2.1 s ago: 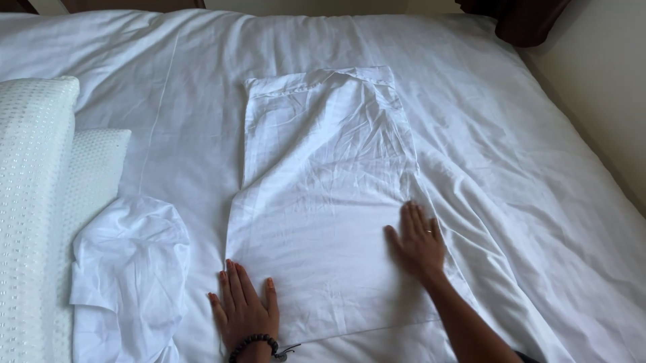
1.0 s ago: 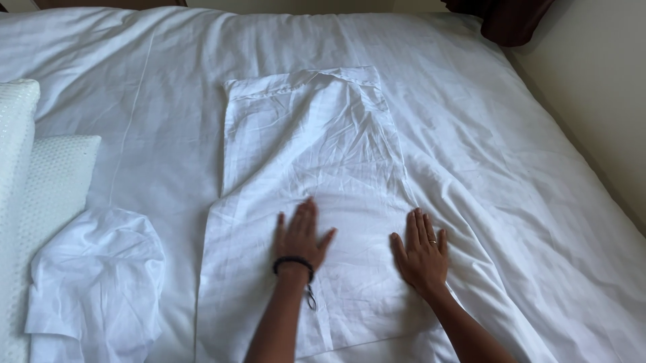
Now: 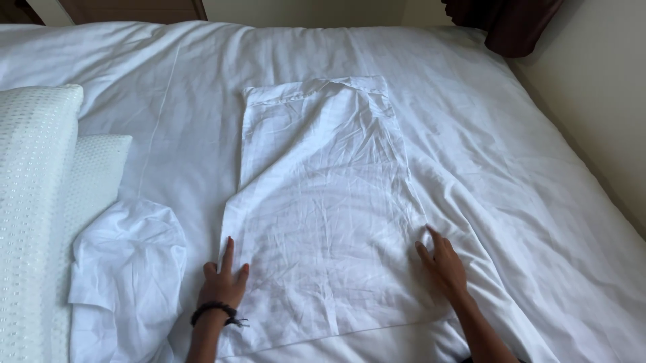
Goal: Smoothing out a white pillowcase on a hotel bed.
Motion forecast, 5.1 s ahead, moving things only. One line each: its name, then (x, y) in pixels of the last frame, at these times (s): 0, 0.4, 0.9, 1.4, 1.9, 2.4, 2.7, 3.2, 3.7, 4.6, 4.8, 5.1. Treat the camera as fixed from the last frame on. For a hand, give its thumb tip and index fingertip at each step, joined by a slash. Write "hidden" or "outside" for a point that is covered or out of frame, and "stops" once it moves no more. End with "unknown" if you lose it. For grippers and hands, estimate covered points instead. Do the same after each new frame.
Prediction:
white pillowcase: (323, 207) (328, 209) (327, 228) (322, 243) stops
left hand: (247, 268)/(227, 239) (249, 298)/(227, 252) (226, 358)/(230, 293) outside/(186, 341) (314, 261)/(294, 235) (245, 218)/(233, 208) (232, 219)/(228, 208) (315, 261)/(301, 232) (320, 275)/(304, 246) stops
right hand: (421, 244)/(436, 225) (425, 264)/(429, 237) (463, 315)/(438, 273) (476, 353)/(452, 309) (329, 288)/(338, 252) (320, 295)/(325, 263) (321, 295)/(325, 262) (322, 293)/(325, 260) (323, 287)/(328, 254) (375, 268)/(390, 244) (317, 296)/(325, 267) (341, 269)/(349, 238)

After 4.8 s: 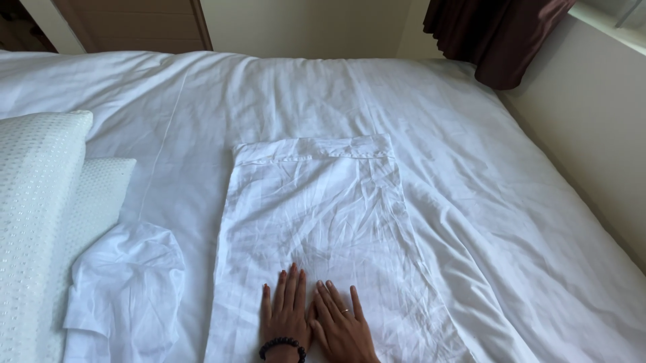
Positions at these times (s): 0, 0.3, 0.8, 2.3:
right hand: (314, 321)/(322, 290) (338, 293)/(346, 261) (401, 272)/(419, 251) (399, 259)/(416, 239)

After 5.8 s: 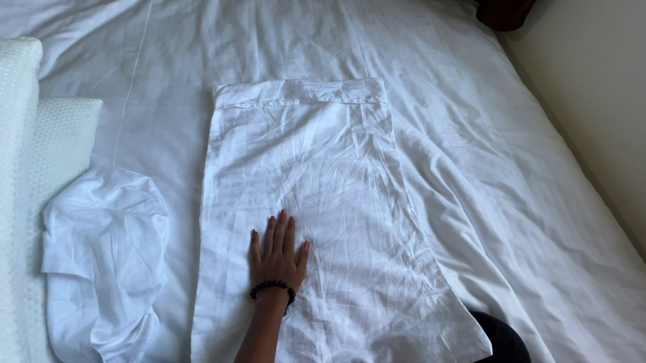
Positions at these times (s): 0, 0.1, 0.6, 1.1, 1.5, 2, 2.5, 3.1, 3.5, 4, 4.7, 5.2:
left hand: (306, 245)/(290, 217) (304, 244)/(289, 218) (301, 246)/(288, 218) (305, 246)/(289, 219) (305, 246)/(289, 219) (298, 249)/(290, 222) (305, 248)/(289, 220) (346, 242)/(318, 215) (323, 210)/(294, 183) (264, 228)/(226, 204) (252, 255)/(210, 234) (248, 253)/(211, 235)
right hand: (621, 338)/(618, 301) (578, 327)/(578, 292) (290, 289)/(305, 255) (335, 258)/(351, 226) (380, 231)/(410, 216) (299, 261)/(308, 233) (357, 230)/(375, 203) (376, 224)/(399, 203) (377, 224)/(399, 204) (377, 225)/(399, 204) (305, 231)/(313, 196) (273, 281)/(269, 233)

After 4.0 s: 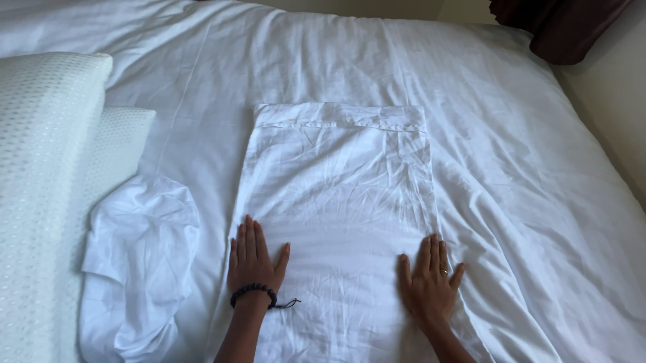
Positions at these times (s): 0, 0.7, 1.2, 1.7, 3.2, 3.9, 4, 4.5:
left hand: (288, 248)/(255, 221) (274, 274)/(237, 249) (271, 272)/(238, 250) (263, 270)/(241, 252) (278, 269)/(262, 241) stops
right hand: (405, 258)/(431, 238) (329, 256)/(340, 221) (292, 305)/(293, 254) outside (327, 242)/(339, 213) (320, 274)/(332, 242) (292, 276)/(302, 241) (332, 207)/(347, 184)

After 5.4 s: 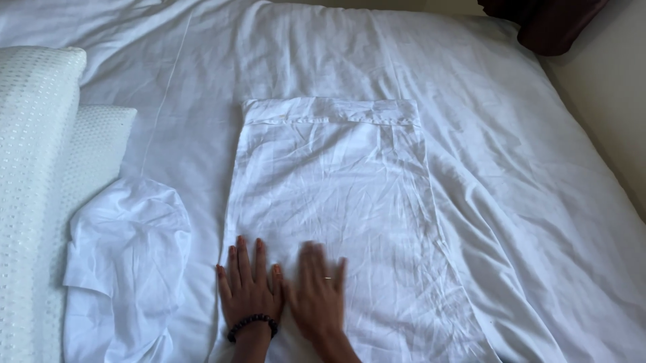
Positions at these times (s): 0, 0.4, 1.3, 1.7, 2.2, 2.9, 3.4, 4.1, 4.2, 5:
right hand: (295, 275)/(317, 244) (394, 243)/(421, 224) (330, 244)/(349, 214) (409, 220)/(432, 202) (392, 235)/(418, 212) (376, 261)/(399, 235) (428, 249)/(458, 235) (351, 231)/(368, 203) (379, 223)/(400, 200) (303, 281)/(316, 245)

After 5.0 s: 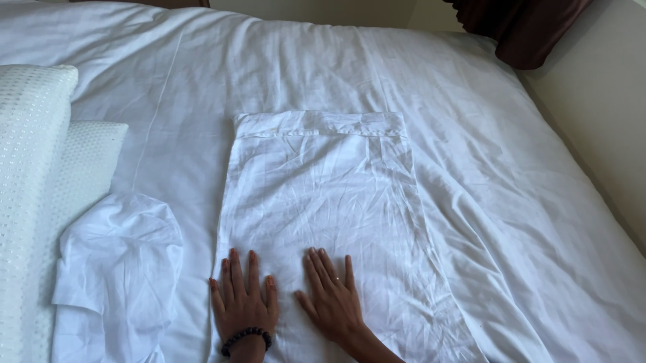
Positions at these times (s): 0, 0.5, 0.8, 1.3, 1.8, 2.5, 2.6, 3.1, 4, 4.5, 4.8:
left hand: (269, 278)/(251, 252) (270, 279)/(251, 253) (270, 279)/(251, 253) (270, 279)/(251, 253) (271, 280)/(252, 253) (345, 252)/(325, 226) (359, 244)/(340, 216) (324, 218)/(304, 192) (257, 258)/(233, 231) (263, 272)/(232, 239) (251, 263)/(233, 239)
right hand: (297, 292)/(309, 255) (329, 233)/(342, 204) (376, 222)/(394, 200) (405, 228)/(432, 214) (313, 271)/(332, 242) (348, 247)/(362, 224) (348, 247)/(363, 224) (347, 248)/(361, 224) (348, 250)/(362, 226) (307, 264)/(325, 232) (248, 340)/(257, 295)

